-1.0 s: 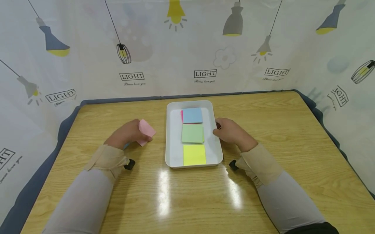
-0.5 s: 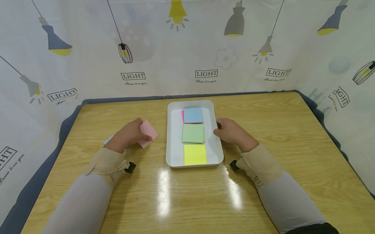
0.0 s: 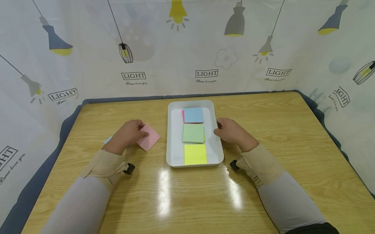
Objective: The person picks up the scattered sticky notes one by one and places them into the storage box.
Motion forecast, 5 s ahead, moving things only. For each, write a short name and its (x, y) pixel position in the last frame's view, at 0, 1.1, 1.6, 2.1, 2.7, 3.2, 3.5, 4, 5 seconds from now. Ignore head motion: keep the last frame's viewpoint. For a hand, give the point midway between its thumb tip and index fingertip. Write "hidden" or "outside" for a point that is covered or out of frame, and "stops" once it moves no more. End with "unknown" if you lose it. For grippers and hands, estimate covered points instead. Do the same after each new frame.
light pink sticky note pad: (148, 137) (180, 131) (191, 148) (191, 154) stops
light blue sticky note pad: (109, 140) (109, 140) (109, 140) (109, 140) (109, 140) (109, 140) (109, 140) (109, 140) (119, 142)
left hand: (149, 130) (178, 123) (188, 139) (187, 145) (187, 145) (184, 140) (176, 134) (155, 130) (125, 139)

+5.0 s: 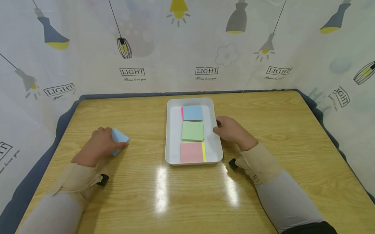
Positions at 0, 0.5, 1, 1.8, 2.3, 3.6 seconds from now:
light blue sticky note pad: (118, 140) (119, 143) (122, 146) (158, 128) (188, 138) hidden
left hand: (123, 137) (124, 139) (126, 136) (155, 122) (182, 131) unknown

